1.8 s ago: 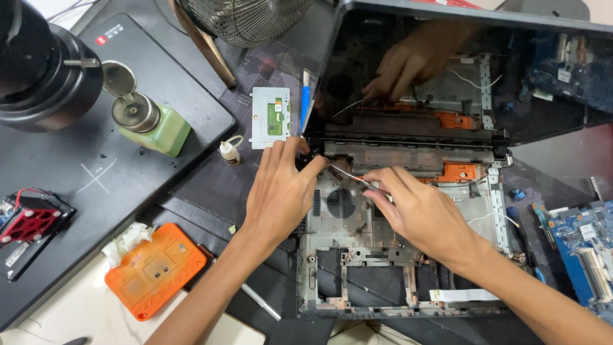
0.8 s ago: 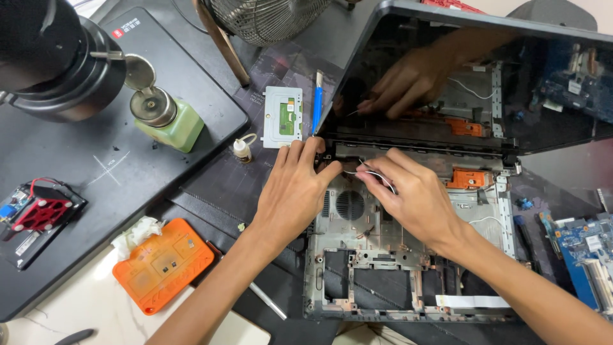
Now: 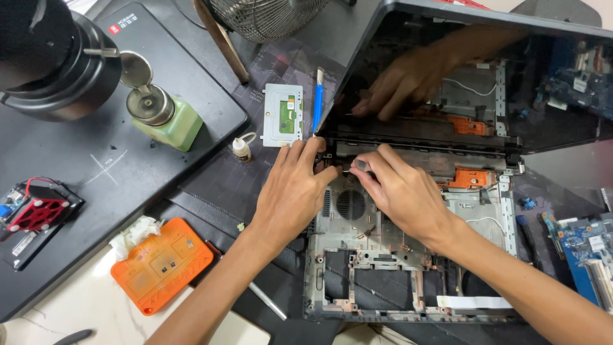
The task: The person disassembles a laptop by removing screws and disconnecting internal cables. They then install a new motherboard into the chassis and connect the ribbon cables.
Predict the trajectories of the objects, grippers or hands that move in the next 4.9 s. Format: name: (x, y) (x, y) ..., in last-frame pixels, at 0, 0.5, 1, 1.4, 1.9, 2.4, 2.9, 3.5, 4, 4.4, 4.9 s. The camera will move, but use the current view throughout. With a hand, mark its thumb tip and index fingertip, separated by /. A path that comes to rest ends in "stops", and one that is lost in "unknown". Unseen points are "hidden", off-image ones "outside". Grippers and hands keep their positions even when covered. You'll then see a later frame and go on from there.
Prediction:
white antenna cable: (349, 172) (346, 172) (347, 175) (374, 182) (369, 179) (348, 172) (355, 181) (365, 185) (369, 184) (382, 191) (375, 195)
left hand: (322, 175)/(334, 169) (323, 176)/(334, 169) (322, 176)/(330, 168) (326, 174)/(330, 171) (320, 175)/(332, 168) (322, 177)/(331, 170) (322, 179)/(333, 169) (334, 190)/(342, 178) (333, 187)/(351, 182) (328, 206)/(360, 189) (328, 207)/(364, 191)
right hand: (357, 173)/(364, 163) (356, 177)/(356, 167) (358, 184)/(356, 174) (352, 180)/(366, 182) (361, 182)/(365, 177) (355, 181)/(362, 173) (364, 192)/(370, 184) (384, 199)/(385, 188) (372, 190)/(374, 178) (383, 201)/(384, 189) (389, 214)/(387, 198)

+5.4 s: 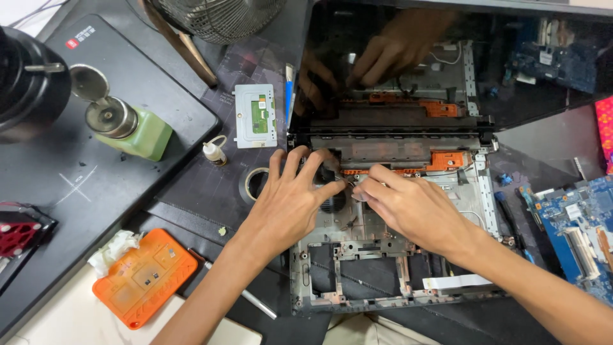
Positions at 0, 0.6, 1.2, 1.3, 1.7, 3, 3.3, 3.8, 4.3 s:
white antenna cable: (351, 184) (353, 192) (351, 190) (350, 189) (351, 187) (351, 190) (350, 187) (351, 188) (353, 197)
left hand: (306, 200)/(338, 181) (309, 204)/(338, 181) (321, 209)/(344, 191) (321, 210)/(344, 192) (319, 210)/(349, 190) (322, 206)/(345, 193) (319, 206)/(345, 194) (321, 204)/(346, 194) (324, 207)/(349, 191)
right hand: (365, 202)/(365, 191) (372, 218)/(368, 202) (373, 235)/(359, 212) (373, 235)/(360, 211) (372, 237)/(360, 213) (361, 224)/(356, 214) (361, 219)/(354, 209) (360, 219)/(359, 211) (355, 235)/(358, 224)

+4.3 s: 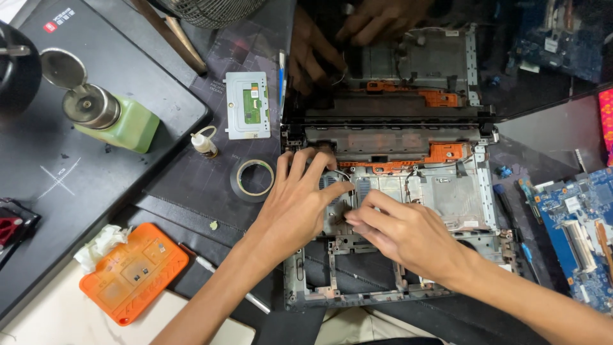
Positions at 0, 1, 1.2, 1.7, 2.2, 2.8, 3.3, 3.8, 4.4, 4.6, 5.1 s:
white antenna cable: (351, 192) (352, 197) (353, 198) (354, 201) (354, 199) (353, 196) (354, 198) (349, 215) (344, 221) (340, 239) (359, 233)
metal double-ended spudger: hidden (381, 211) (421, 220) (393, 222) (407, 206) (392, 216) (359, 237) hidden hidden hidden hidden
left hand: (321, 202)/(347, 185) (318, 203)/(347, 186) (318, 203)/(347, 186) (319, 204)/(348, 185) (321, 204)/(348, 187) (321, 205)/(348, 185) (324, 207)/(348, 187) (320, 206)/(347, 187) (325, 208)/(347, 187) (339, 219)/(350, 181) (344, 224)/(353, 184)
right hand: (354, 231)/(357, 220) (382, 225)/(361, 210) (390, 236)/(358, 215) (388, 226)/(361, 216) (378, 232)/(359, 218) (364, 240)/(349, 220) (347, 238)/(354, 229) (372, 269)/(337, 225) (351, 286)/(332, 230) (361, 301)/(350, 247) (562, 270)/(519, 263)

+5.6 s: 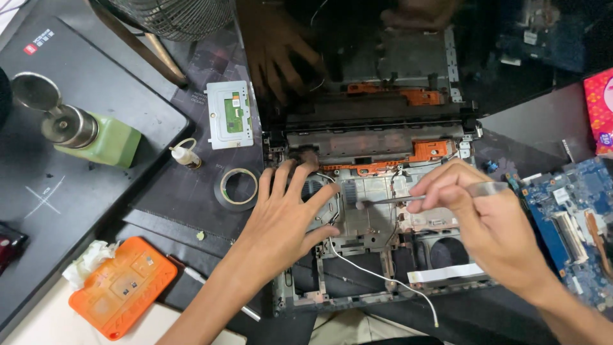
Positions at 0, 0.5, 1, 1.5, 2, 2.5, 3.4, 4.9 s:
white antenna cable: (345, 259) (343, 260) (342, 260) (341, 260) (341, 257) (342, 258) (342, 258) (342, 241)
metal double-ended spudger: (431, 196) (424, 179) (408, 187) (403, 191) (400, 193) (394, 195) (390, 219) (398, 257)
left hand: (334, 232)/(335, 187) (334, 234)/(335, 187) (335, 235)/(334, 189) (337, 236)/(336, 190) (335, 233)/(337, 188) (336, 233)/(338, 188) (333, 234)/(337, 189) (323, 244)/(323, 232)
right hand: (446, 189)/(428, 208) (385, 197)/(381, 191) (372, 194)/(370, 190) (369, 199)/(367, 196) (365, 202)/(363, 198) (362, 202)/(363, 195) (363, 218)/(362, 210) (362, 254)/(370, 249)

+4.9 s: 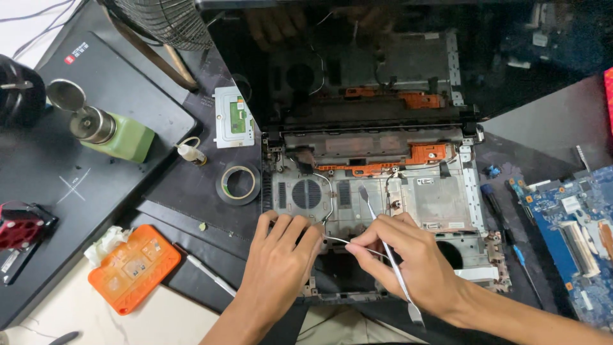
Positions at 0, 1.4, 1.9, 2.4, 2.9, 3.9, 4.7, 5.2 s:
white antenna cable: (337, 240) (297, 249) (295, 254) (292, 261) (291, 262) (323, 260) (309, 225) (295, 229)
metal double-ended spudger: (391, 257) (370, 245) (383, 199) (387, 203) (361, 191) (433, 226) (370, 227) (340, 225)
left hand: (319, 242)/(319, 230) (309, 238)/(303, 233) (308, 241)/(303, 232) (308, 241)/(307, 223) (307, 241)/(307, 226) (314, 259)/(320, 246) (283, 242)/(278, 218) (269, 264)/(259, 238)
right hand: (356, 253)/(364, 248) (338, 230)/(321, 199) (346, 212)/(336, 210) (346, 217)/(341, 212) (337, 214)/(330, 207) (384, 202)/(368, 205) (331, 242)/(332, 233) (319, 226)/(312, 219)

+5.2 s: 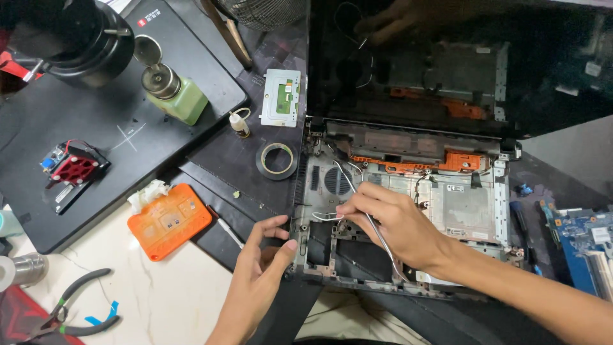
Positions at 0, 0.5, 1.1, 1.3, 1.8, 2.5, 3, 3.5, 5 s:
white antenna cable: (326, 217) (325, 213) (320, 219) (329, 206) (330, 197) (335, 198) (337, 203) (338, 210) (333, 238)
metal double-ended spudger: (370, 220) (374, 222) (365, 229) (368, 225) (374, 221) (376, 217) (381, 224) (380, 219) (385, 242)
left hand: (294, 247)/(287, 222) (290, 242)/(294, 224) (291, 245)/(299, 226) (291, 241)/(311, 229) (289, 220)/(333, 223) (284, 228)/(329, 241) (290, 225)/(335, 226) (285, 231)/(331, 247) (274, 266)/(273, 242)
right hand: (349, 218)/(344, 210) (348, 218)/(343, 210) (348, 224)/(341, 216) (343, 224)/(344, 217) (346, 213)/(346, 211) (348, 212)/(345, 205) (348, 220)/(356, 218) (347, 217)/(353, 210) (360, 250)/(363, 238)

